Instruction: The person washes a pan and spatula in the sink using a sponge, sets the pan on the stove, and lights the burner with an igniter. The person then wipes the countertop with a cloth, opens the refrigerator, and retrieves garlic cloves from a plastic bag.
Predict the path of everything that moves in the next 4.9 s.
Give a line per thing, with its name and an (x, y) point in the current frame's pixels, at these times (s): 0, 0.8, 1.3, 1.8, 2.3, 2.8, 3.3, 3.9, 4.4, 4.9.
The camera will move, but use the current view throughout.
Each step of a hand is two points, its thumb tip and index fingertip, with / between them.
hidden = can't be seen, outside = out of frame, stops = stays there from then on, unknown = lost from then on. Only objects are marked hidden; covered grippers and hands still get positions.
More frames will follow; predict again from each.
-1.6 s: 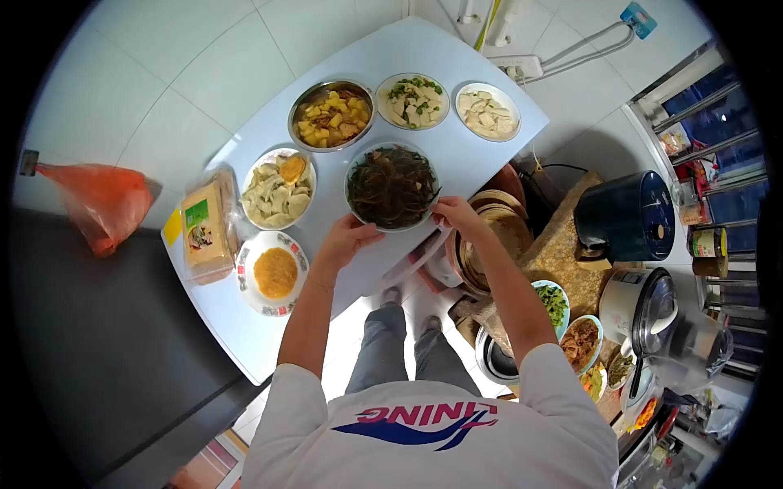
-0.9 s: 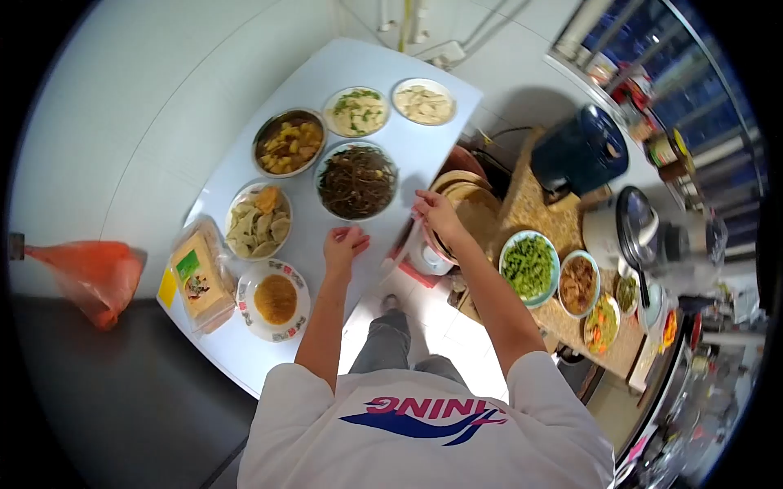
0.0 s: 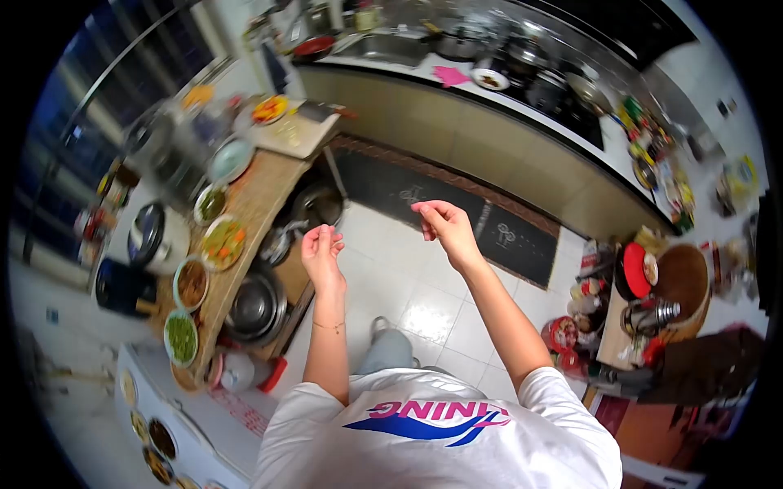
metal wok with wooden handle: (587, 93) (587, 93) (595, 89) (594, 90) (583, 60) (457, 17) (369, 29) (378, 36) (381, 50) (379, 52)
metal spatula with blue handle: hidden (615, 86) (615, 88) (606, 95) (605, 60) (487, 9) (402, 15) (386, 19) (392, 23) (396, 30)
left hand: (323, 227)/(324, 228) (536, 98)/(537, 104) (597, 107)/(593, 115) (601, 112)/(598, 114) (586, 86)/(582, 85) (482, 45)/(477, 45) (390, 43)/(387, 44) (394, 43)/(392, 44) (406, 54)/(407, 55) (394, 41)/(395, 42)
right hand: (424, 207)/(414, 211) (591, 128)/(585, 127) (626, 114)/(626, 117) (610, 125)/(616, 125) (620, 84)/(624, 85) (508, 32)/(514, 29) (409, 33)/(416, 35) (398, 38)/(406, 41) (404, 41)/(408, 47) (403, 49)/(402, 52)

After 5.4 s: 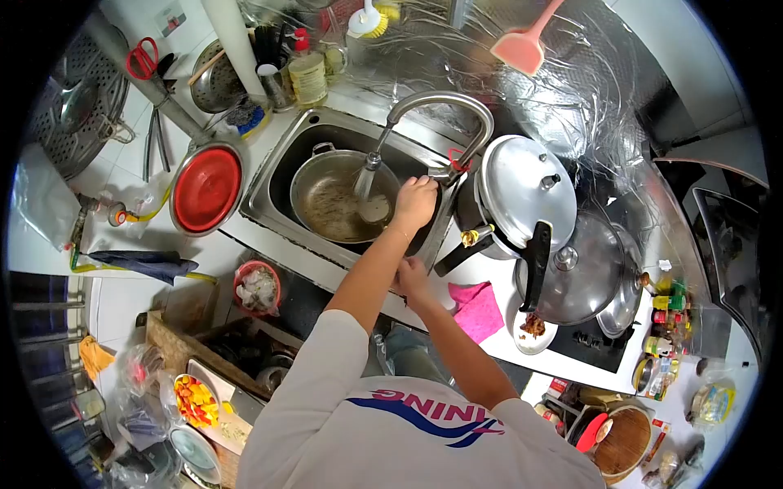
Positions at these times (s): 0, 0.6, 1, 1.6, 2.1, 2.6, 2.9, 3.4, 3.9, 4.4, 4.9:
metal wok with wooden handle: (345, 196) (345, 196) (346, 199) (346, 194) (338, 195) (343, 199) (347, 189) (340, 182) (347, 197) (370, 194) (334, 202)
metal spatula with blue handle: (377, 213) (394, 237) (388, 238) (375, 228) (369, 218) (384, 225) (399, 234) (410, 252) (417, 238) (422, 234) (420, 241)
left hand: (431, 199)/(434, 198) (375, 275)/(370, 276) (397, 258)/(407, 255) (422, 254)/(421, 244) (374, 249)/(378, 254) (373, 251)/(366, 259) (365, 267)/(360, 275) (338, 285)/(329, 282) (338, 298)/(332, 298) (336, 301)/(339, 302) (320, 296)/(314, 293)
right hand: (395, 257)/(395, 261) (404, 258)/(404, 258) (400, 246)/(395, 255) (382, 229)/(380, 235) (389, 245)/(392, 235) (406, 254)/(408, 249) (413, 270)/(417, 265) (414, 272)/(418, 268) (431, 277)/(435, 275) (441, 279)/(443, 275) (439, 277)/(440, 281)

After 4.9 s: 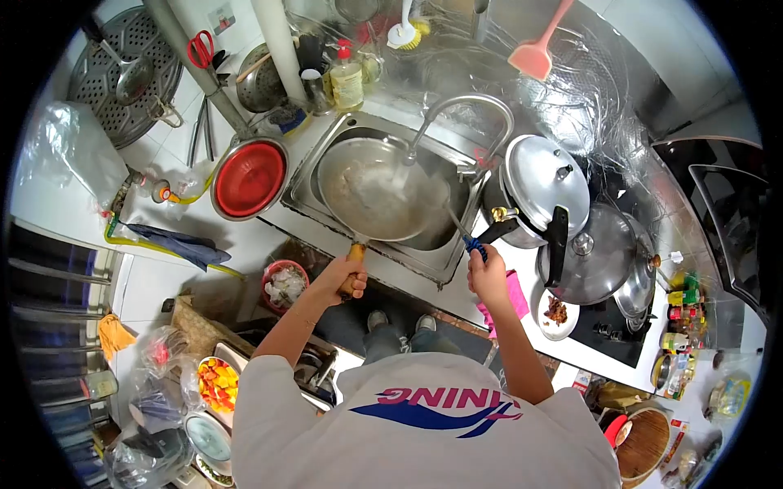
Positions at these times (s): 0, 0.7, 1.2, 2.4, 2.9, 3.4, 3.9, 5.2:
metal wok with wooden handle: (376, 189) (388, 184) (359, 164) (355, 162) (392, 184) stops
metal spatula with blue handle: (455, 220) (453, 212) (437, 218) (440, 219) (444, 221) (418, 210) (405, 214) (411, 223)
yellow and blue sponge: (290, 121) (290, 121) (290, 121) (290, 121) (290, 121) (290, 121) hidden (384, 207)
left hand: (365, 268)/(358, 266) (373, 271)/(368, 272) (372, 269)/(366, 261) (364, 267)/(352, 260) (403, 262)/(398, 264) (327, 175)/(327, 180) (302, 111)/(302, 114) (393, 256)/(394, 266)
right hand: (473, 252)/(473, 256) (472, 247)/(472, 248) (462, 258)/(460, 258) (460, 258)/(463, 251) (466, 256)/(464, 255) (436, 250)/(438, 248) (409, 260)/(418, 261) (435, 254)/(445, 247)

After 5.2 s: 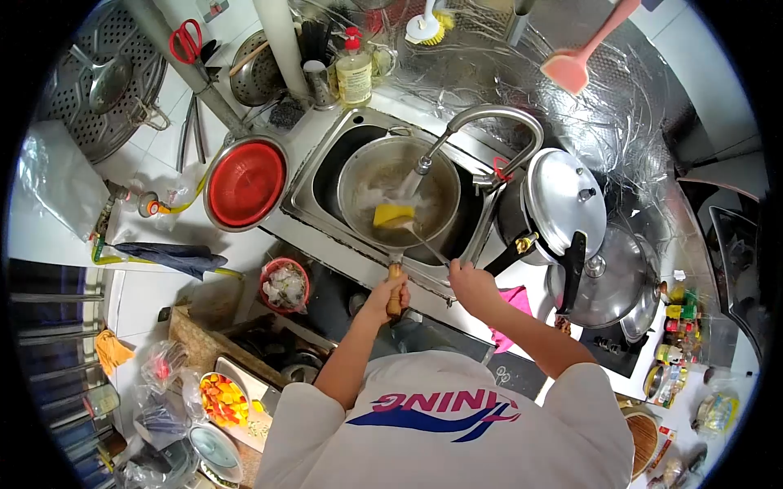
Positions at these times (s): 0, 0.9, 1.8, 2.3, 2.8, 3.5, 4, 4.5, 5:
metal wok with wooden handle: (399, 192) (390, 190) (392, 189) (393, 190) (388, 186) (387, 185) (384, 184) (380, 178) (375, 163)
metal spatula with blue handle: (426, 243) (434, 234) (426, 193) (427, 243) (382, 196) (390, 236) (415, 186) (413, 227) (366, 231)
yellow and blue sponge: (393, 216) (410, 192) (410, 156) (407, 210) (355, 159) (349, 196) (403, 146) (397, 186) (351, 174)
left hand: (405, 276)/(405, 286) (372, 286)/(367, 284) (361, 281)/(355, 279) (355, 278)/(351, 274) (345, 274)/(341, 270) (333, 265)/(330, 260) (332, 267)/(329, 263) (327, 259)/(325, 258) (318, 247)/(313, 239)
right hand: (450, 278)/(461, 271) (453, 271)/(456, 272) (434, 229)/(440, 232) (447, 287)/(452, 290) (397, 227)/(395, 242) (422, 279)/(429, 280) (420, 221)/(426, 224) (434, 267)/(438, 270) (385, 283)/(387, 296)

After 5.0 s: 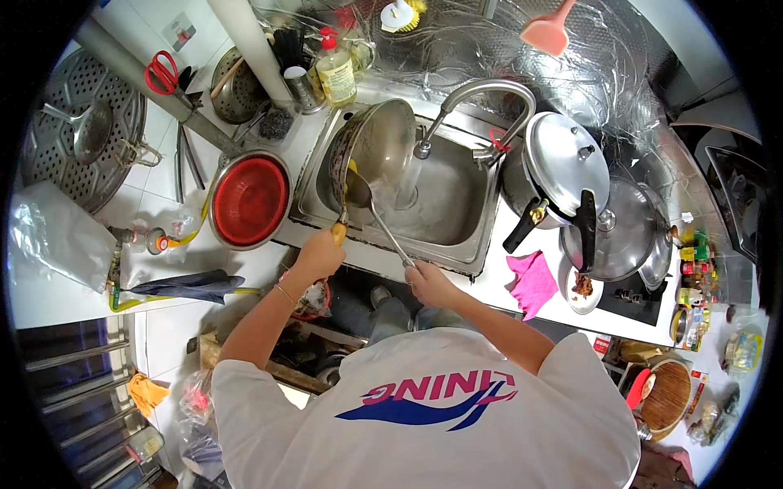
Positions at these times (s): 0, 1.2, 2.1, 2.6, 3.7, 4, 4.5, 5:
metal wok with wooden handle: (374, 156) (393, 177) (385, 178) stops
metal spatula with blue handle: (380, 224) (382, 214) (376, 206) (369, 236) (353, 210) (393, 173) (382, 168) (387, 216)
yellow and blue sponge: (352, 171) (366, 179) (376, 152) (369, 189) (359, 172) (399, 145) (380, 129) (358, 195)
left hand: (336, 249)/(329, 242) (357, 265)/(354, 259) (360, 268)/(356, 261) (363, 270)/(357, 263) (364, 270)/(357, 264) (366, 271)/(360, 266) (360, 270)/(357, 263) (352, 266)/(349, 258)
right hand: (408, 271)/(413, 284) (416, 257)/(424, 256) (427, 227)/(430, 227) (418, 273)/(428, 276) (391, 248)/(398, 260) (403, 203)/(404, 210) (400, 199)/(399, 211) (440, 246)/(455, 256)

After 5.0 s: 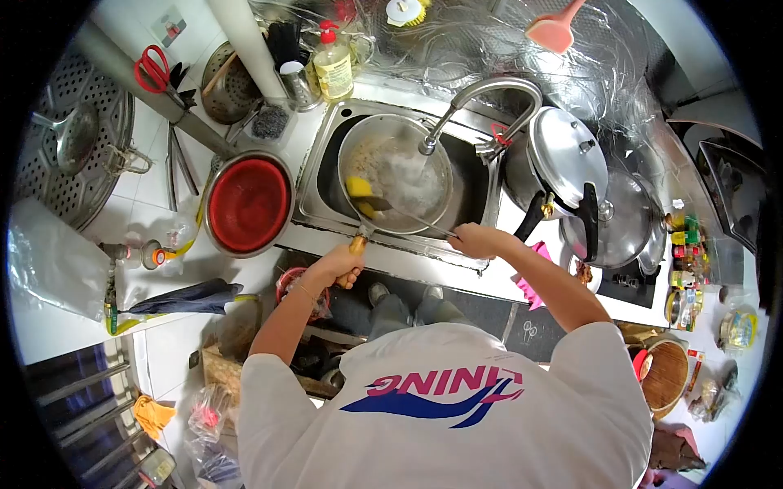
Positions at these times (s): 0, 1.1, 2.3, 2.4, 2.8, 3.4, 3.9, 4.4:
metal wok with wooden handle: (394, 174) (375, 157) (356, 145) (352, 143) (353, 140) (383, 160) (381, 168) (388, 165)
metal spatula with blue handle: (414, 218) (413, 219) (428, 142) stops
yellow and blue sponge: (360, 193) (408, 193) (408, 193) (408, 193) (406, 195) (404, 191) (366, 170) (378, 202)
left hand: (364, 268)/(360, 259) (325, 230)/(316, 231) (302, 226)/(300, 224) (296, 223)/(292, 222) (296, 215)/(291, 212) (330, 218)/(332, 219) (327, 231)/(324, 231) (333, 228)/(331, 225)
right hand: (452, 242)/(467, 252) (442, 256)/(446, 257) (430, 196)/(434, 200) (421, 193)/(425, 198) (413, 191)/(415, 194) (396, 199)/(398, 199) (355, 176)/(356, 174) (369, 212)/(368, 212)

